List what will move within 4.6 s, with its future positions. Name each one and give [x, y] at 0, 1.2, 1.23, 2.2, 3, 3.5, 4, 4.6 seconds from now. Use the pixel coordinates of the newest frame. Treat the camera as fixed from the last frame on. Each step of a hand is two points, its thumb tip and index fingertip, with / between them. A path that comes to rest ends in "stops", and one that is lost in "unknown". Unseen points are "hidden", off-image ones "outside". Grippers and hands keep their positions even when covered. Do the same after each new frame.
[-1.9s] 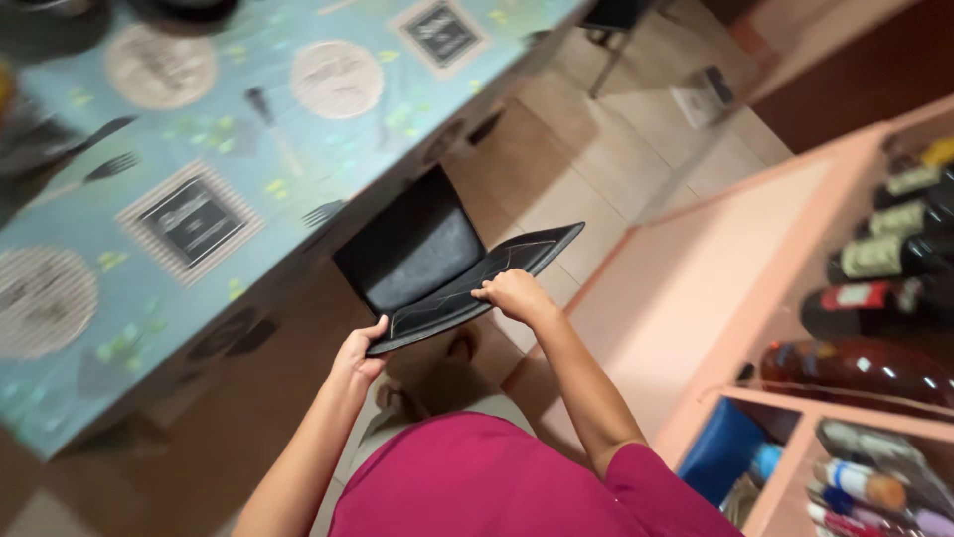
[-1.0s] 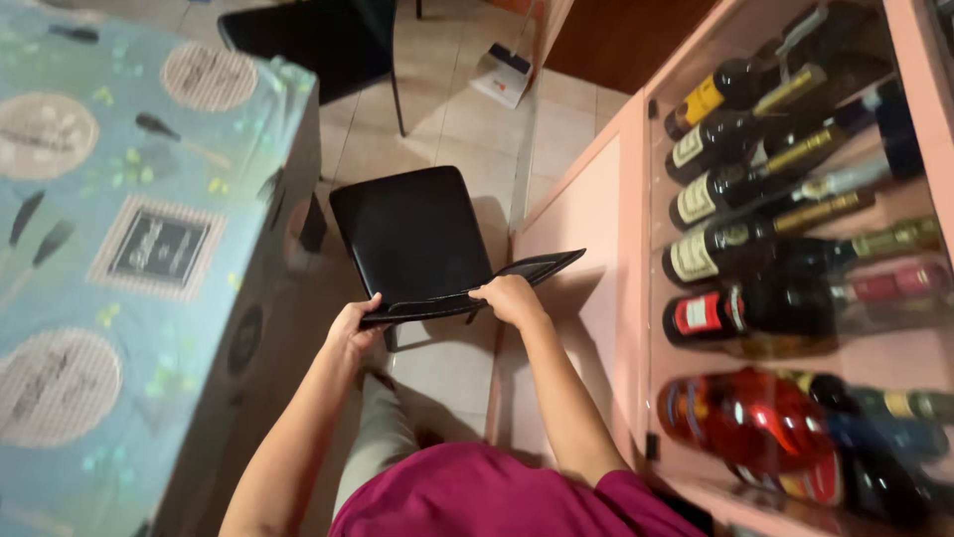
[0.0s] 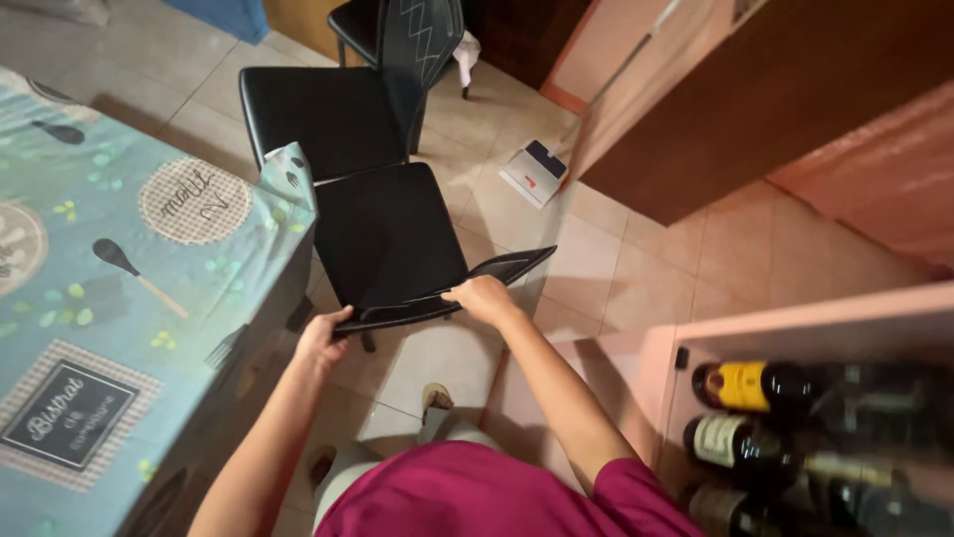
black chair: [402, 265] [389, 215] stops
white long-handled dustpan: [534, 173] [534, 173] [534, 173] [534, 173] [623, 34] [624, 35] [577, 141] [608, 213]
left hand: [348, 305]/[349, 310] [425, 164]/[428, 152] [428, 156]/[431, 145] [615, 20]/[612, 24] outside/[634, 5] [615, 67]/[624, 79] [604, 141]/[604, 149] [618, 227]/[618, 231]
right hand: [463, 299]/[445, 298] [495, 173]/[482, 156] [501, 167]/[489, 152] [676, 58]/[669, 55] [650, 24]/[662, 29] [661, 13]/[672, 19] [628, 120]/[630, 147] [497, 243]/[488, 258]

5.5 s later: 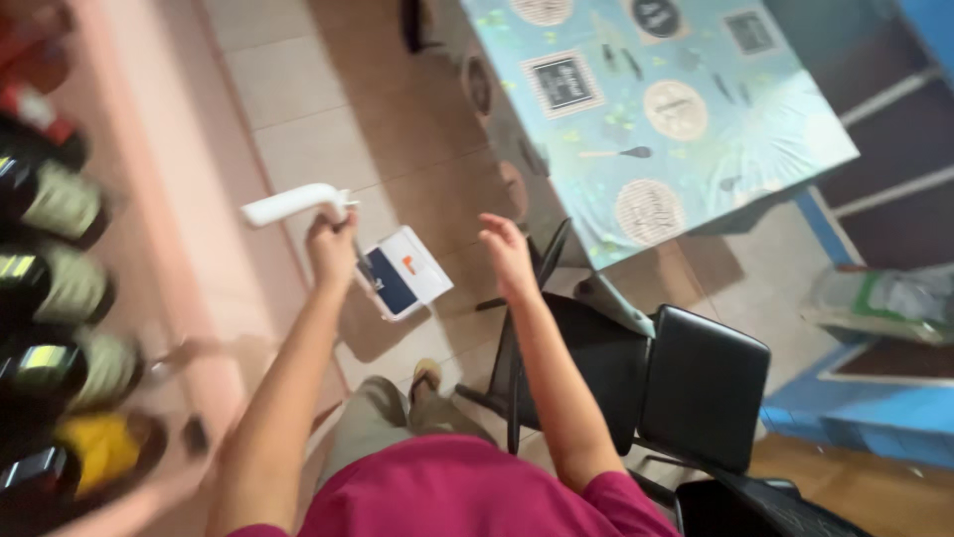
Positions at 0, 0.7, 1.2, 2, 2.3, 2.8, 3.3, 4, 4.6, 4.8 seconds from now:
white long-handled dustpan: [400, 274] [345, 108] outside outside outside outside outside outside outside outside
left hand: [353, 214]/[346, 215] [287, 22]/[283, 23] outside outside outside outside outside outside outside outside
right hand: [483, 234]/[482, 217] [405, 32]/[400, 25] outside outside outside outside outside outside outside outside

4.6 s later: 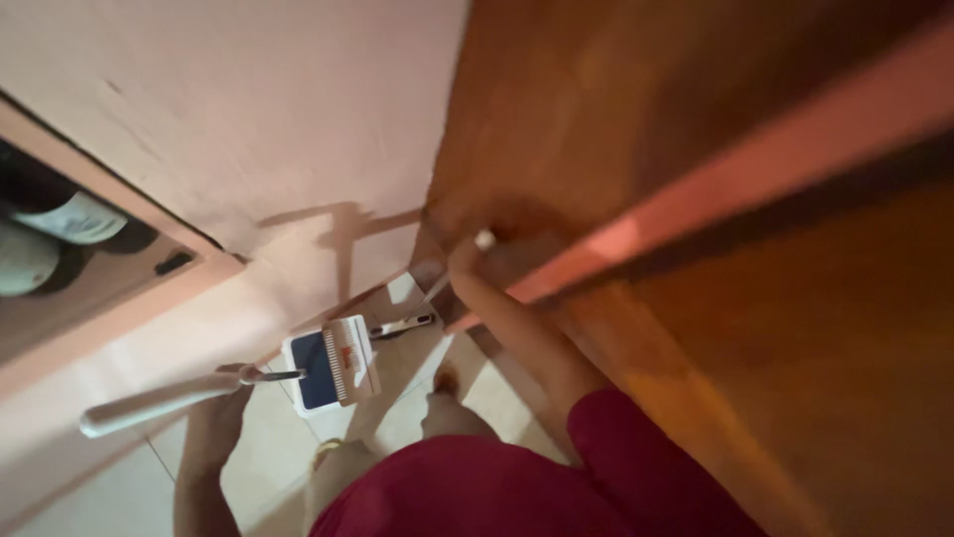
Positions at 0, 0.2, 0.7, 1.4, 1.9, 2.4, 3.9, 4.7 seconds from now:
white long-handled dustpan: [328, 367] [356, 337] [408, 318] [491, 342] [483, 353] [444, 362] [412, 389] [400, 406]
broom with white grip: [444, 283] [466, 279] [523, 327] [624, 348] [564, 385] [536, 312] [553, 388] [457, 478]
left hand: [253, 371]/[253, 371] [295, 350]/[295, 350] [335, 315]/[333, 316] [390, 363]/[390, 359] [396, 375]/[396, 372] [361, 412]/[355, 411] [360, 420]/[356, 414] [376, 405]/[367, 394]
right hand: [459, 254]/[455, 240] [492, 274]/[486, 261] [565, 395]/[559, 373] [609, 377]/[611, 372] [597, 447]/[591, 425] [563, 370]/[557, 356] [581, 478]/[581, 443] outside

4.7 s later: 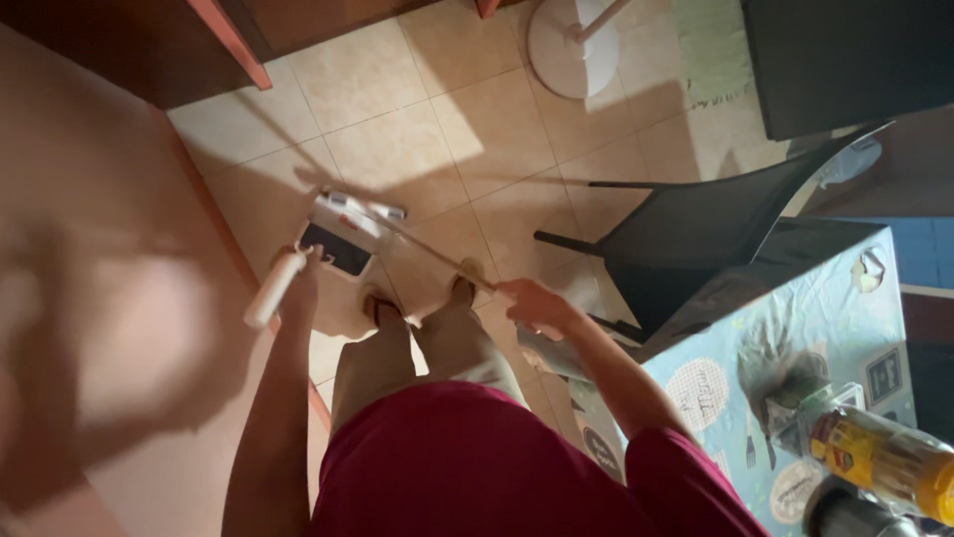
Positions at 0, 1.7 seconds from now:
white long-handled dustpan: [341, 239] [368, 290]
left hand: [317, 252]/[301, 250] [313, 314]/[301, 314]

